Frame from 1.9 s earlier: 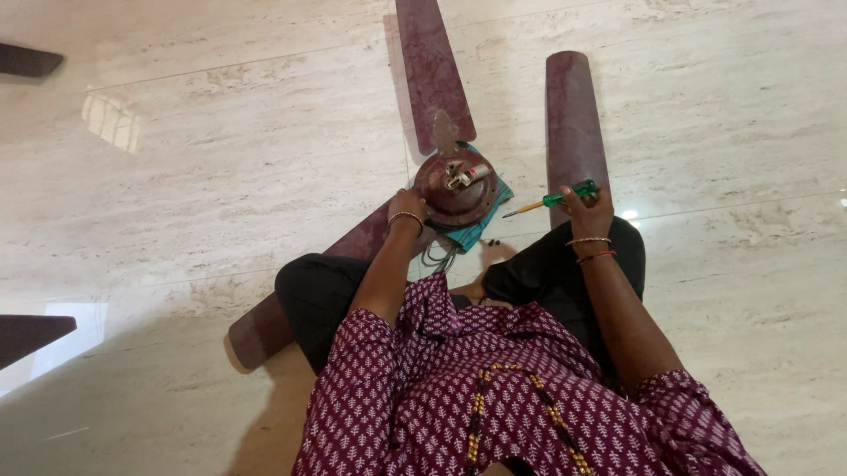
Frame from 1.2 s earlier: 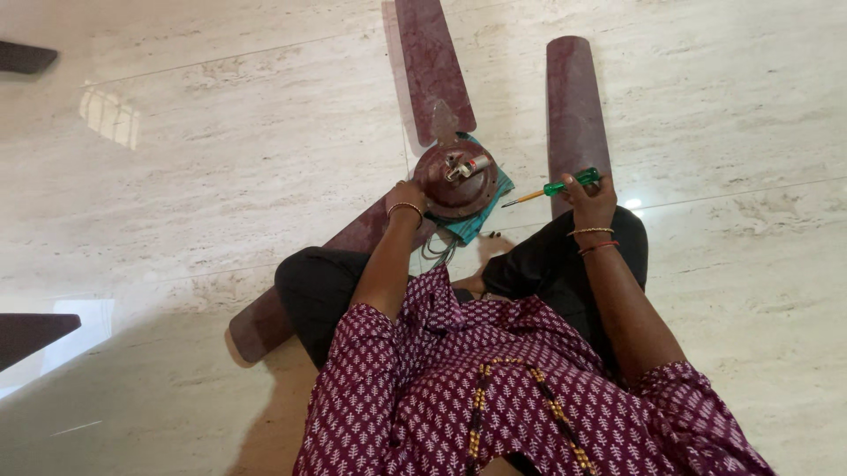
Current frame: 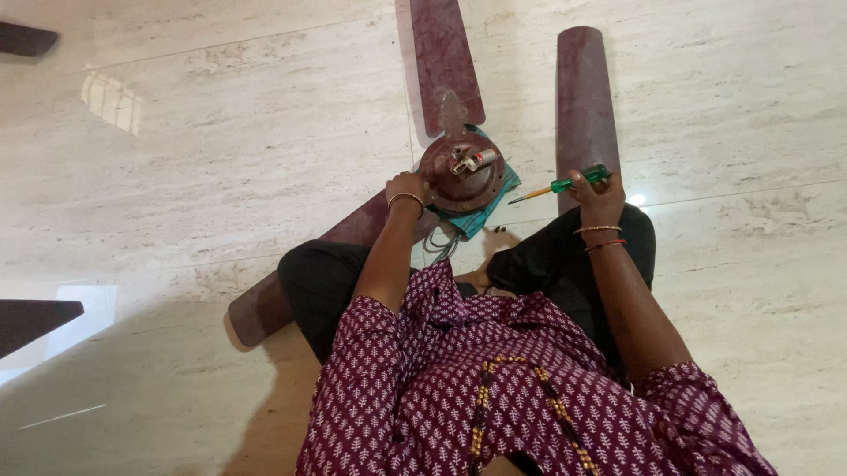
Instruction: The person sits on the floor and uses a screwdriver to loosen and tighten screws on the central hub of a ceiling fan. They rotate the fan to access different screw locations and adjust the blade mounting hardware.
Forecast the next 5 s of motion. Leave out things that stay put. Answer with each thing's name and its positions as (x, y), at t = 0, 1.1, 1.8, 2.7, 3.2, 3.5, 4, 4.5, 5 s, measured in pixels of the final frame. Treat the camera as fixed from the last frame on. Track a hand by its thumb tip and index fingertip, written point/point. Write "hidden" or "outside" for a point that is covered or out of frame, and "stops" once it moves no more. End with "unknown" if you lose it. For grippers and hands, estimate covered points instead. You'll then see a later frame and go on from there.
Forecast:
green-handled screwdriver: (560, 186) (559, 187) (560, 190) (437, 156) (425, 149) (421, 149) (419, 158) stops
left hand: (426, 184)/(415, 186) (428, 193)/(419, 188) (426, 188)/(420, 182) (411, 198)/(399, 176) (417, 192)/(420, 176) (417, 194)/(421, 180) (411, 199)/(425, 184) (415, 200)/(423, 181) (417, 203)/(419, 176)
right hand: (574, 174)/(590, 173) (571, 176)/(587, 174) (574, 176)/(589, 173) (432, 150)/(445, 128) (421, 148)/(417, 125) (419, 148)/(411, 123) (423, 151)/(400, 128) (417, 153)/(417, 136) (412, 155)/(419, 136)

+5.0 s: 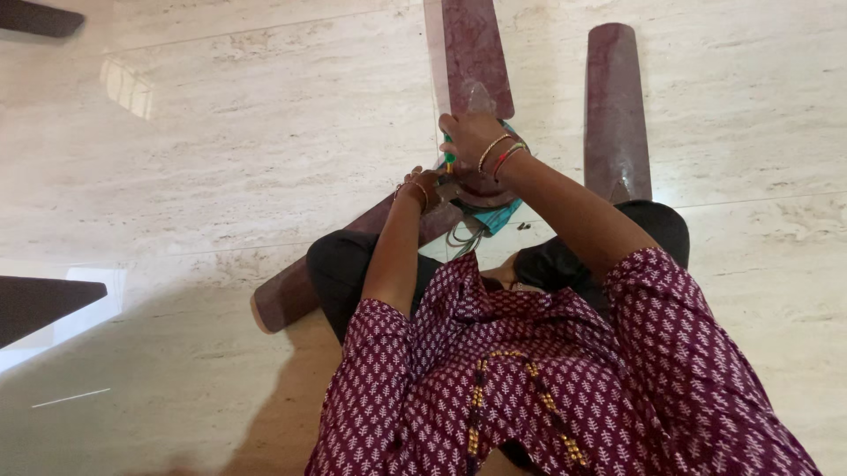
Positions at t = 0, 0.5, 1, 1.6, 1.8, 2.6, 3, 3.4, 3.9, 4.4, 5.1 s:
green-handled screwdriver: (449, 156) (446, 157) (443, 163) (443, 168) hidden hidden hidden (462, 166) (560, 164) (556, 156) (540, 200)
left hand: (443, 197)/(446, 170) (430, 212)/(410, 184) (431, 210)/(409, 181) (431, 207)/(409, 180) (432, 209)/(408, 181) (432, 211)/(409, 184) (431, 210)/(410, 184) (431, 204)/(409, 178) (453, 211)/(431, 171) (455, 207)/(438, 172) (439, 178)/(431, 166)
right hand: (442, 148)/(451, 129) (450, 161)/(444, 143) (442, 164)/(441, 146) (445, 156)/(445, 144) (445, 154)/(446, 153) (429, 158)/(431, 156) (439, 154)/(442, 150) (460, 154)/(468, 144) (567, 169)/(578, 161) (557, 158)/(568, 154) (537, 207)/(548, 203)

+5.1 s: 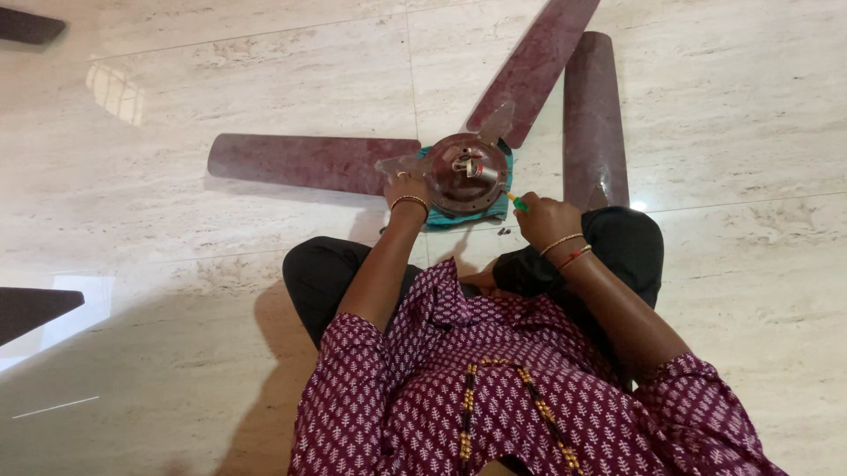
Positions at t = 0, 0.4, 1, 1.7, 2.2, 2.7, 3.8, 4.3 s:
green-handled screwdriver: (519, 204) (507, 219) (518, 213) (562, 195) (561, 194) (564, 194) (558, 194) (555, 196)
teal cloth: (463, 219) (432, 206) (425, 200) (454, 213) stops
left hand: (421, 184)/(413, 172) (435, 237)/(434, 236) (422, 232)/(423, 228) (492, 245)/(499, 238) (451, 178)/(458, 185) (435, 191)/(441, 192) (442, 200)/(441, 195) (445, 201)/(441, 198)
right hand: (516, 211)/(526, 206) (504, 229)/(514, 221) (530, 223)/(537, 213) (574, 208)/(578, 198) (575, 206)/(580, 196) (577, 206)/(583, 196) (572, 206)/(577, 196) (568, 207)/(574, 197)

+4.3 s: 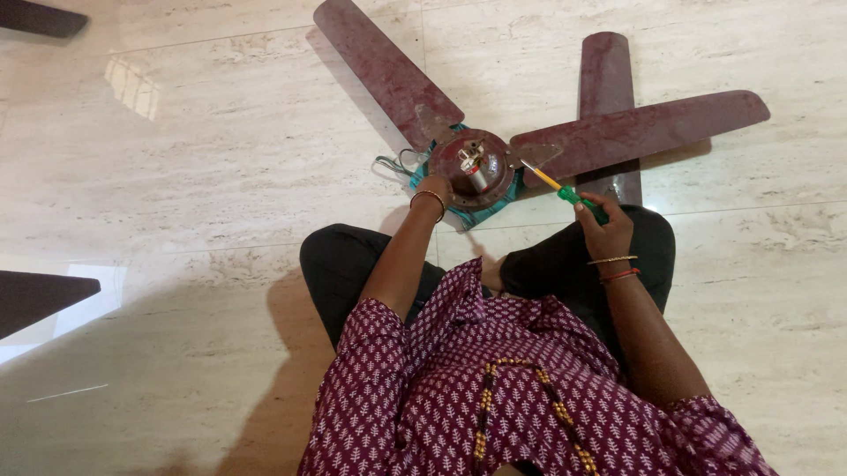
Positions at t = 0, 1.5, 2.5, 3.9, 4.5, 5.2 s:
green-handled screwdriver: (566, 193) (716, 202) hidden (760, 289) (735, 235) (691, 143)
maroon fan blade: (609, 122) (609, 122) (609, 122) (737, 167) outside (501, 108)
left hand: (453, 196)/(450, 194) (453, 185)/(444, 191) (493, 249)/(495, 244) (493, 237)/(488, 240) (489, 238)/(492, 229) (523, 252)/(533, 217)
right hand: (579, 205)/(585, 194) (755, 171)/(760, 170) (654, 215)/(662, 213) (746, 264)/(745, 257) outside (660, 130)/(664, 128)

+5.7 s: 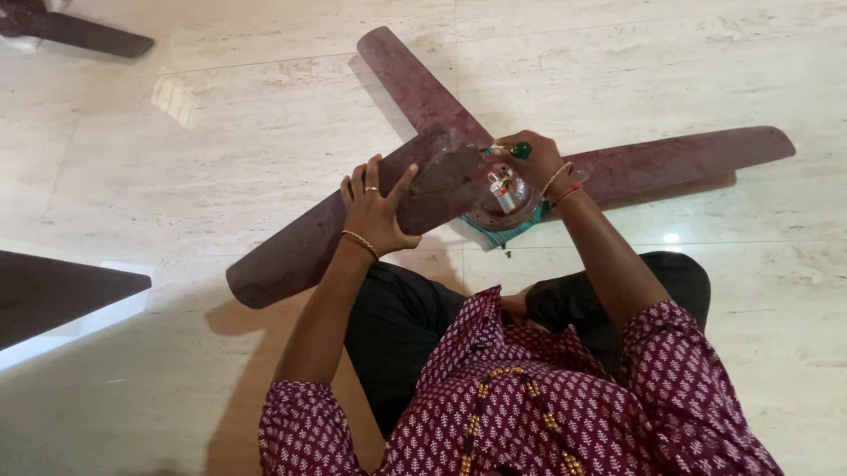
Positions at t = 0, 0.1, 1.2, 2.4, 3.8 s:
maroon ceiling fan: (503, 193) (502, 194) (496, 191) (488, 174) (488, 174)
green-handled screwdriver: (515, 151) (512, 160) (498, 165) hidden (500, 251)
maroon fan blade: (360, 221) (351, 225) (325, 237) (352, 255) (355, 253)
teal cloth: (496, 235) (496, 235) (496, 235) (496, 235) (476, 212)
left hand: (417, 244)/(415, 167) (410, 239)/(402, 164) (408, 248)/(416, 191) (418, 257)/(428, 207) (423, 253)/(424, 193)
right hand: (496, 158)/(496, 151) (503, 167)/(503, 151) (496, 182)/(514, 169) (508, 263)/(508, 249) (491, 237)/(488, 211)

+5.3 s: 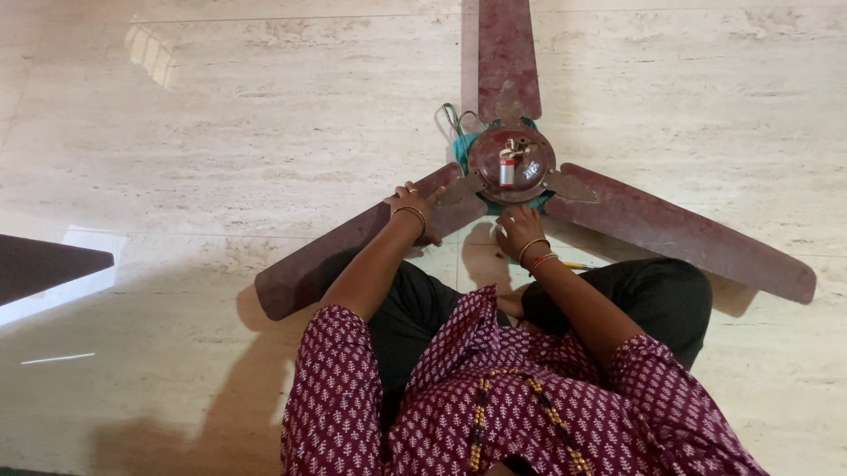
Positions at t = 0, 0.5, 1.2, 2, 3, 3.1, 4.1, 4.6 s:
teal cloth: (496, 205) (470, 155) stops
left hand: (439, 248)/(442, 185) (438, 248)/(442, 185) (441, 247)/(444, 186) (438, 243)/(446, 187) (440, 249)/(446, 187) (439, 248)/(445, 187) (437, 241)/(445, 187) (431, 232)/(444, 186)
right hand: (497, 234)/(499, 223) (502, 252)/(506, 243) (494, 214)/(497, 206) (480, 170)/(482, 167) (480, 165)/(481, 161) (481, 173)/(481, 169) (474, 171)/(482, 164) (481, 173)/(479, 167)

